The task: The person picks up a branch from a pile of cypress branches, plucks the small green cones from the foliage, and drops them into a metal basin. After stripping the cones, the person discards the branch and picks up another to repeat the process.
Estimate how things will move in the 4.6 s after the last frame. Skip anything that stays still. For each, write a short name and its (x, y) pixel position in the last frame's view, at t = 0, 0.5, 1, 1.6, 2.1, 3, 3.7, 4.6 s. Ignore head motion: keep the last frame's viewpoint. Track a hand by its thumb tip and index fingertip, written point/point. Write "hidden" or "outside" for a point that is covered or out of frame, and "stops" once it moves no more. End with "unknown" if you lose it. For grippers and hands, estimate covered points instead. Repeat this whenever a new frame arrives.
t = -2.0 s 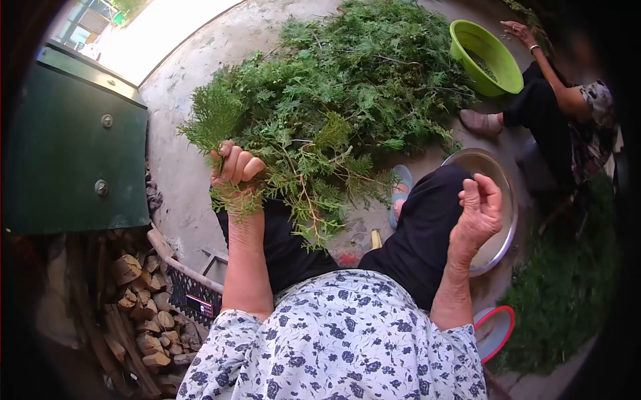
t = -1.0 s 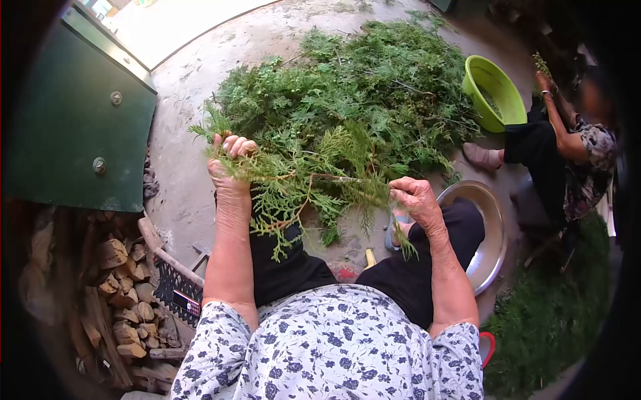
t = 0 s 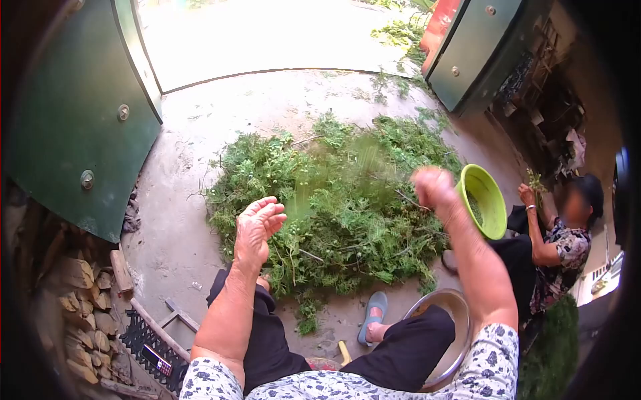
cypress sprig with green cones: (295, 243) (295, 243) (295, 243) (279, 235) (347, 205) (382, 211) (406, 210) (404, 210)
left hand: (272, 203)/(272, 199) (271, 200)/(270, 195) (257, 179)/(260, 181) (250, 184)/(252, 184) (346, 214)/(337, 209) (342, 207)/(354, 203) (382, 217)/(377, 212) (385, 221)/(385, 216)
right hand: (415, 179)/(414, 177) (363, 207)/(361, 204) (354, 270)/(352, 270) (300, 248)/(298, 251) (355, 246)/(352, 242) (382, 228)/(382, 225) (394, 222)/(397, 219) (401, 219)/(405, 211)

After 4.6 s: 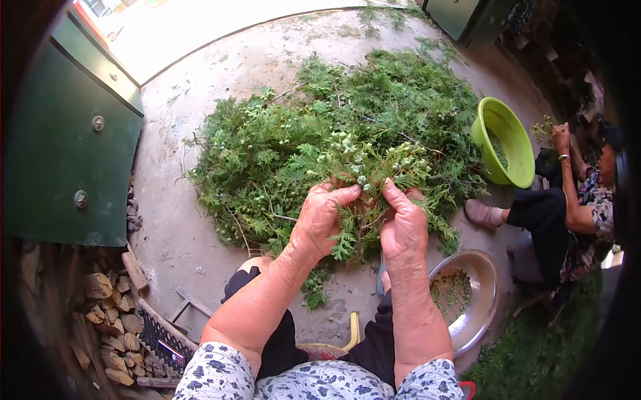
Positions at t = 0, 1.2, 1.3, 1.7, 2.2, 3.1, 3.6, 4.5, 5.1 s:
cypress sprig with green cones: (366, 185) (360, 179) (357, 179) (357, 184) (357, 180) (358, 183) (364, 184) (344, 188) (369, 189)
left hand: (359, 190)/(362, 181) (352, 184)/(354, 185) (354, 185)/(354, 184) (358, 188)/(362, 188) (360, 190)/(358, 187) (355, 193)/(360, 191) (368, 200)/(366, 192) (354, 191)/(361, 194) (355, 189)/(358, 203)
right hand: (387, 183)/(394, 170) (439, 177)/(446, 165) (388, 185)/(398, 172) (370, 191)/(372, 183) (368, 189)/(374, 174) (394, 179)/(387, 178) (373, 183)/(366, 194) (384, 180)/(373, 184) (376, 187)/(369, 187)

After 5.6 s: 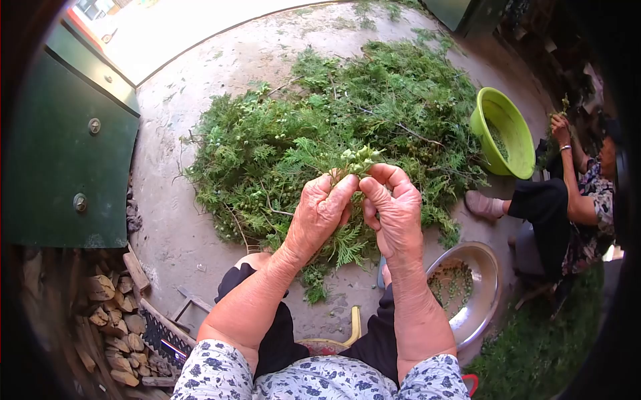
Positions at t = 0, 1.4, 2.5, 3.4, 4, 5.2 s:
cypress sprig with green cones: (351, 180) (347, 175) (348, 171) (353, 174) (353, 177) (334, 180)
left hand: (353, 182)/(359, 187) (353, 178)/(360, 182) (354, 179)/(356, 181) (361, 189)/(361, 180) (362, 187)/(365, 188) (346, 180)/(347, 174)
right hand: (368, 178)/(370, 171) (358, 187)/(363, 170) (376, 180)/(368, 171) (369, 181)/(364, 179) (375, 179)/(367, 175) (484, 231)/(484, 229)

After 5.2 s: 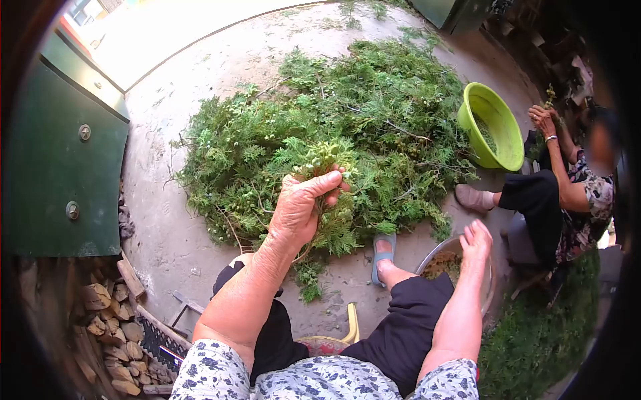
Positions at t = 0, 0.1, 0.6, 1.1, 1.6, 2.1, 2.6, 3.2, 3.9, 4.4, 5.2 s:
cypress sprig with green cones: (325, 175) (330, 178) (353, 187) (356, 188) (350, 184) (357, 186) (359, 188) (362, 192) (360, 196) (359, 194) (358, 189)
left hand: (337, 175)/(338, 169) (345, 177)/(345, 172) (368, 193)/(368, 188) (368, 193)/(362, 199) (365, 188)/(356, 200) (361, 186)/(349, 197) (376, 197)/(373, 197) (373, 204)/(374, 207) (372, 205)/(373, 210) (368, 191)/(368, 193) (365, 192)/(364, 194)
right hand: (476, 222)/(475, 220) (452, 194)/(449, 187) (378, 193)/(378, 182) (379, 194)/(378, 183) (401, 185)/(395, 177) (416, 172)/(409, 167) (384, 193)/(378, 189) (383, 193)/(379, 180) (381, 196)/(376, 184) (397, 186)/(387, 183) (401, 182)/(392, 179)

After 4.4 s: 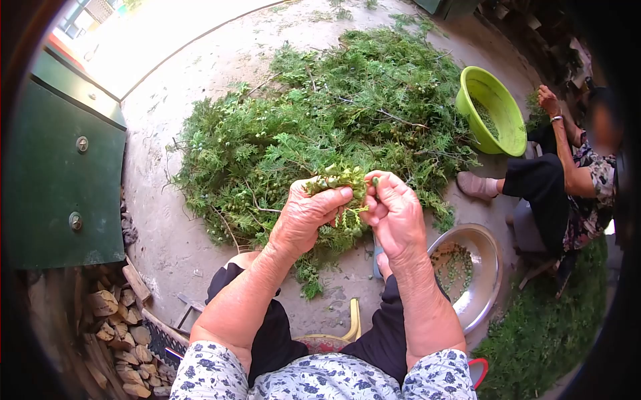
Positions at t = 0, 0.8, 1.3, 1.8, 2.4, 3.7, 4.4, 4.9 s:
left hand: (349, 186)/(350, 188) (345, 188)/(346, 189) (350, 187)/(349, 185) (360, 202)/(361, 195) (363, 209)/(361, 206) (356, 205)/(351, 207) (352, 195)/(349, 206) (354, 202)/(349, 211)
right hand: (383, 178)/(372, 176) (385, 174)/(376, 171) (373, 176)/(361, 176) (375, 176)/(364, 182) (373, 177)/(364, 189) (352, 194)/(349, 182) (380, 171)/(373, 169) (347, 199)/(349, 190)

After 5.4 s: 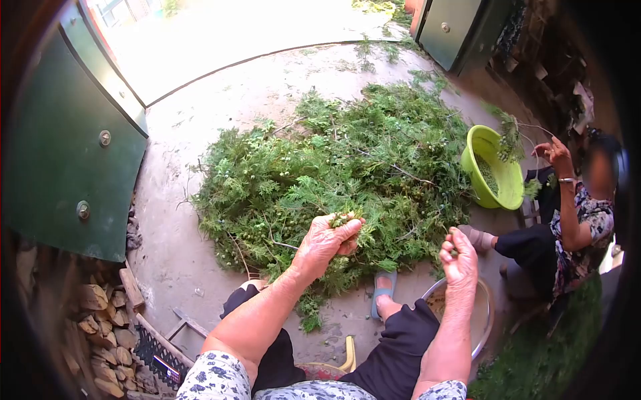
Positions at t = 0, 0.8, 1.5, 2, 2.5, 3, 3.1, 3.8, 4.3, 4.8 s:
cypress sprig with green cones: (344, 225) (356, 226) (351, 228) (359, 233) (354, 234) stops
left hand: (359, 222)/(363, 224) (366, 235)/(359, 198) (362, 235)/(361, 234) (362, 230)/(363, 228) (360, 233)/(362, 227) (356, 229)/(358, 223) (359, 233)/(361, 227) (358, 233)/(360, 229) (359, 223)/(357, 221) (368, 235)/(360, 212)
right hand: (458, 230)/(453, 229) (444, 239)/(443, 229) (376, 224)/(379, 214) (380, 226)/(374, 208) (374, 230)/(369, 219) (377, 225)/(367, 216) (372, 229)/(365, 221) (368, 233)/(365, 219) (383, 220)/(382, 214) (371, 231)/(366, 224)

